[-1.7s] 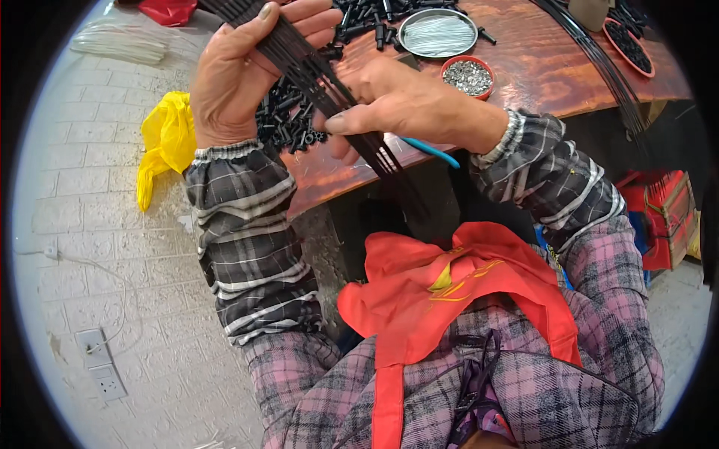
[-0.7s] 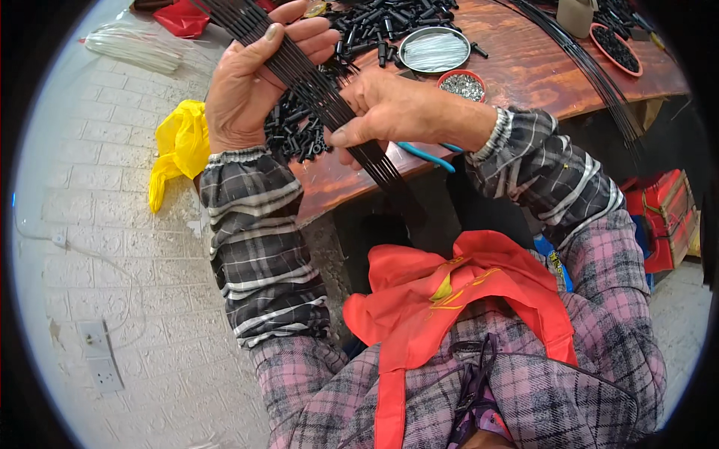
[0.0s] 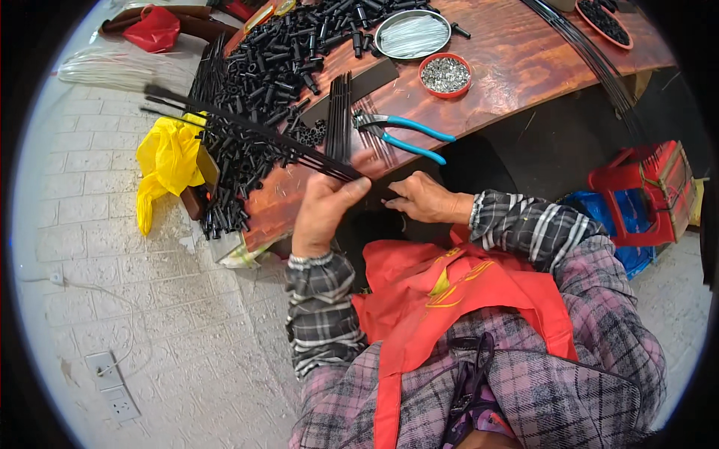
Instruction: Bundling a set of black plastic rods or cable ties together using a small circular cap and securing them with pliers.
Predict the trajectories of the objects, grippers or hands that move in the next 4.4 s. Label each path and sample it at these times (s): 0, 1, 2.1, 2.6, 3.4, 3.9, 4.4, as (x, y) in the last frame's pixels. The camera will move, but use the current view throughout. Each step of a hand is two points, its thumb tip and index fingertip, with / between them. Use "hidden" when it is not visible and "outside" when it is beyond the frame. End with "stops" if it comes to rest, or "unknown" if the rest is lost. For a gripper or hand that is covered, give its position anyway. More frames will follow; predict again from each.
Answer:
bundle of black umbrella ribs: (315, 161) (333, 174) (340, 110) (318, 175) (296, 262) (292, 259) (289, 256)
thin silver wire: hidden hidden hidden hidden (215, 179) (206, 175) (200, 186)
left hand: (369, 193)/(377, 168) (244, 134)/(261, 94) (292, 98)/(309, 74) (262, 139)/(281, 110) (239, 200)/(261, 172) unknown
right hand: (398, 214)/(397, 209) (413, 228)/(411, 224) (427, 19)/(426, 19) (408, 21)/(406, 20) (286, 154)/(243, 178) (275, 152)/(229, 168) (260, 181)/(232, 190)

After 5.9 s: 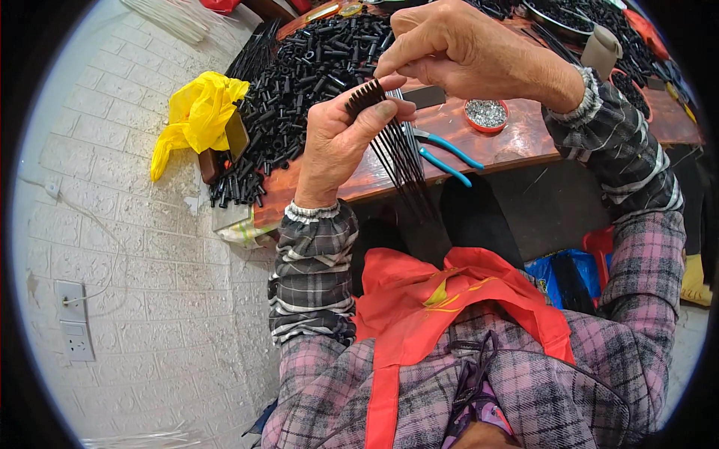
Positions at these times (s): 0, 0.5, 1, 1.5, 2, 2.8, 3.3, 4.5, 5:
bundle of black umbrella ribs: (399, 163) (388, 155) (388, 158) (389, 155) (406, 152) (421, 119) (401, 165) (416, 175) (435, 133)
blue-handled pliers: (440, 152) (440, 152) (440, 152) (440, 152) (440, 152) (440, 152) (440, 152) (426, 145) (457, 136)
thin silver wire: (373, 79) (358, 80) (357, 83) (359, 82) (373, 83) (403, 61) hidden hidden hidden
left hand: (398, 110)/(406, 92) (376, 104)/(393, 89) (382, 108)/(396, 94) (377, 103)/(396, 90) (408, 100)/(418, 95) (418, 84)/(428, 71) (438, 107)/(425, 81) (427, 114)/(414, 96) (441, 90)/(427, 74)
right hand: (411, 50)/(387, 55) (393, 47)/(373, 53) (390, 56)/(371, 58) (394, 50)/(375, 54) (403, 41)/(372, 12) (421, 164)/(413, 145) (419, 171)/(415, 163) (463, 150)/(459, 137) (495, 87)/(500, 85)

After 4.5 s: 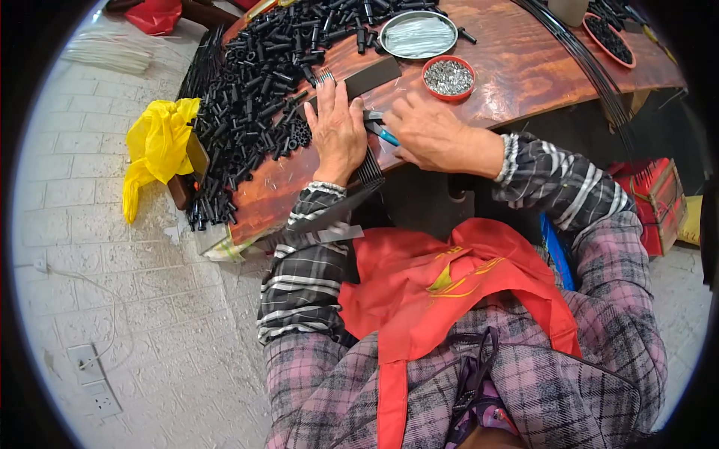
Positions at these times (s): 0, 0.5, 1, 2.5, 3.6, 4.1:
bundle of black umbrella ribs: (365, 185) (379, 130) (388, 126) (374, 143) (369, 135) (370, 141)
blue-handled pliers: (384, 131) (418, 115) stops
left hand: (364, 108)/(346, 89) (378, 73)/(359, 57) (388, 69)/(367, 50) (373, 84)/(349, 66) stops
right hand: (413, 148)/(405, 133) (445, 57)/(452, 52) (430, 4)/(433, 3) (365, 43)/(347, 49) (357, 47)/(341, 53) (339, 32)/(331, 36)

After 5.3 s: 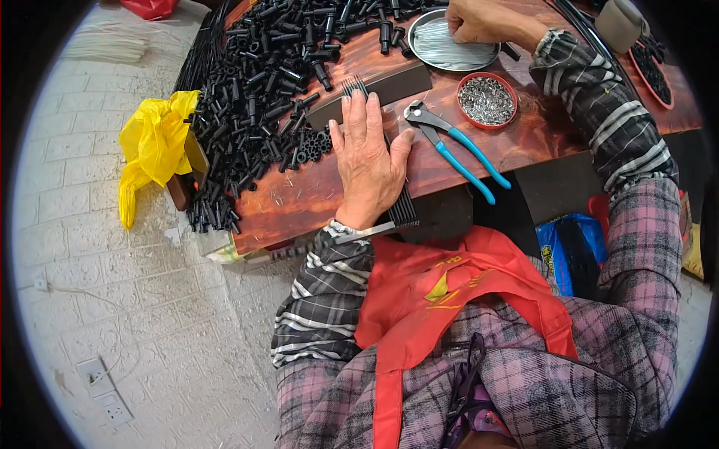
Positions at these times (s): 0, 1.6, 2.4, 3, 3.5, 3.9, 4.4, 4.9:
bundle of black umbrella ribs: (402, 219) (407, 204) (405, 202) (403, 201) (406, 202) (410, 231) (390, 330) (386, 350)
thin silver wire: hidden (330, 260) (326, 254) (323, 250) (360, 342) (373, 377) hidden hidden
left hand: (416, 144)/(379, 107) (419, 130)/(381, 92) unknown
right hand: (460, 20)/(458, 18) (398, 61)/(375, 60) (400, 57)/(365, 62) (390, 65)/(365, 70) (373, 66)/(362, 67) (399, 90)/(373, 79) (421, 353)/(426, 335) outside/(329, 427)

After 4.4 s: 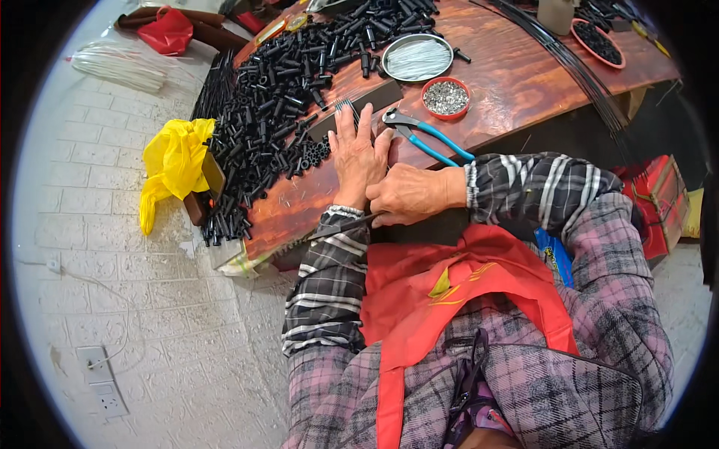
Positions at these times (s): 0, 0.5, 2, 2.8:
bundle of black umbrella ribs: (365, 220) (350, 182) (479, 303) (386, 254)
left hand: (396, 139)/(375, 112) (300, 151)/(307, 136) (420, 349)/(420, 337) (403, 292)/(404, 281)
right hand: (390, 236)/(392, 219) (279, 201)/(305, 169) (547, 213)/(508, 204) (390, 284)/(407, 264)

